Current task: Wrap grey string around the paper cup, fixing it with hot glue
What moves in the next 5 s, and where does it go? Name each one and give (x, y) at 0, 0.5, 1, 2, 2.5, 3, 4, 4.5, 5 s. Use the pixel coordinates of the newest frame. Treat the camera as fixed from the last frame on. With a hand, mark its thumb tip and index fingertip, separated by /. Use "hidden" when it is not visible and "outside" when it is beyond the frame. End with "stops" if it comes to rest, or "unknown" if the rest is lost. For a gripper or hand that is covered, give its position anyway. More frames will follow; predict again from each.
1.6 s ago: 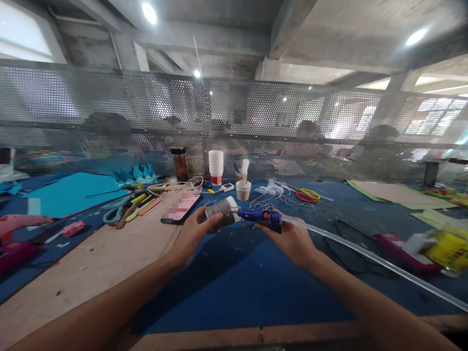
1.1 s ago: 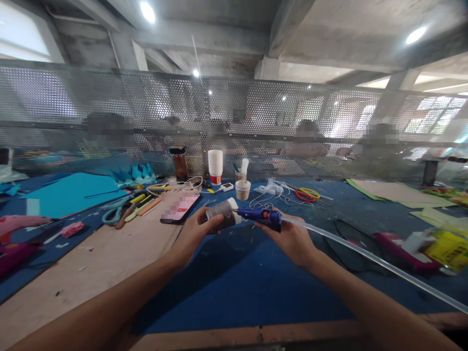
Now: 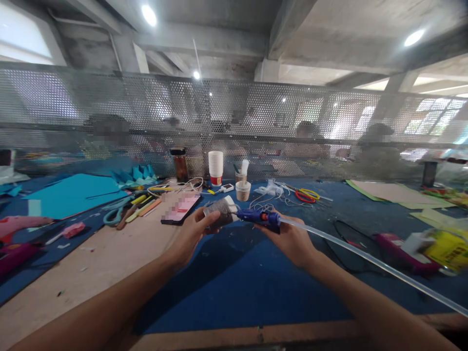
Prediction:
left hand: (220, 212)/(221, 211) (221, 213)/(222, 211) (222, 213)/(223, 211) (221, 212)/(221, 214) (219, 211)/(222, 212) (221, 211)/(223, 211) (228, 219)/(225, 211) stops

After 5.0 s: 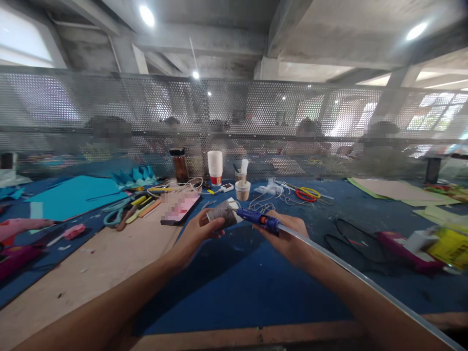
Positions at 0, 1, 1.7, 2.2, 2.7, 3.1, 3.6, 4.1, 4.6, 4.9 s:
left hand: (225, 218)/(224, 212) (224, 216)/(224, 212) (222, 215)/(224, 212) (221, 214)/(223, 214) (222, 216)/(224, 216) (221, 214)/(223, 218) (219, 213)/(222, 218) (217, 212)/(223, 216) (223, 216)/(224, 218) (224, 217)/(226, 214)

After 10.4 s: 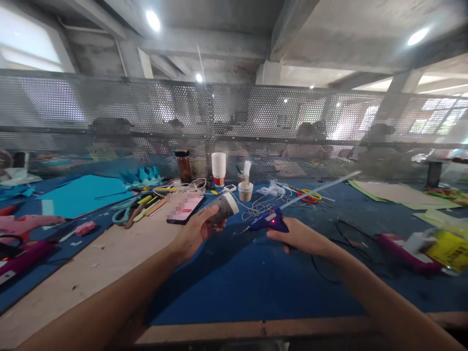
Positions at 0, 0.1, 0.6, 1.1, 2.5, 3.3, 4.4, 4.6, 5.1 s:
paper cup wrapped in grey string: (223, 208) (223, 208) (227, 210) (230, 213) stops
blue hot glue gun: (269, 221) (269, 229) (279, 249) stops
left hand: (218, 207)/(224, 210) (219, 207)/(224, 210) (226, 214)/(227, 207) (232, 220)/(227, 207) (232, 218)/(228, 210) (229, 217)/(228, 208) (229, 217)/(233, 212) stops
right hand: (265, 234)/(274, 236) (268, 239)/(277, 246) (275, 230)/(283, 236) (255, 212)/(251, 210) (249, 230)/(245, 233) (250, 228)/(248, 233) (248, 230)/(246, 234) stops

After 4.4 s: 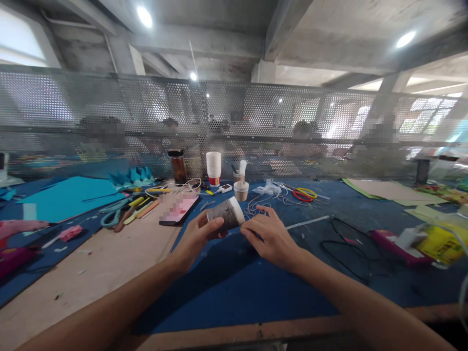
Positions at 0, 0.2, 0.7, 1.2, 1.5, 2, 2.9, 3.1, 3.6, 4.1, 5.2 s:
left hand: (224, 218)/(228, 213) (225, 218)/(228, 214) (224, 217)/(228, 215) (224, 218)/(230, 217) (223, 217)/(233, 215) (221, 216)/(233, 215) (232, 229)/(227, 208) (230, 226)/(221, 210) (228, 223)/(219, 206) (229, 223)/(228, 213) (231, 226)/(230, 217)
right hand: (244, 230)/(242, 234) (244, 231)/(242, 235) (243, 231)/(243, 236) (243, 232)/(246, 239) (243, 231)/(247, 239) (245, 230)/(248, 239) (246, 221)/(246, 224) (243, 225)/(244, 219) (250, 222)/(247, 217) (255, 211)/(253, 213) (262, 207)/(260, 207)

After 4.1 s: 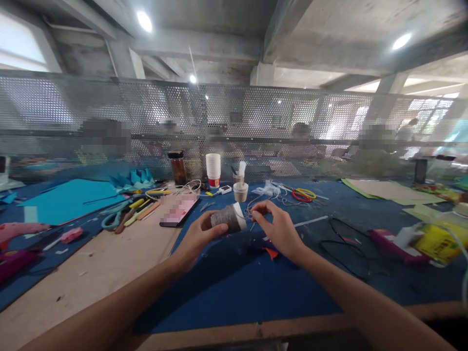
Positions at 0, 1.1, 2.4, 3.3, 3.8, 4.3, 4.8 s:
paper cup wrapped in grey string: (228, 219) (231, 222) (220, 211) (227, 210) stops
blue hot glue gun: (273, 247) (273, 247) (262, 205) (267, 202) (262, 211) stops
left hand: (229, 224)/(227, 214) (230, 227)/(230, 218) (221, 214)/(216, 207) (230, 214)/(220, 205) (229, 215)/(218, 205) (231, 217)/(220, 206) (230, 219)/(220, 206)
right hand: (254, 212)/(253, 214) (261, 207)/(259, 207) (267, 208)/(266, 220) (259, 212)/(262, 221) (256, 221)/(257, 220) stops

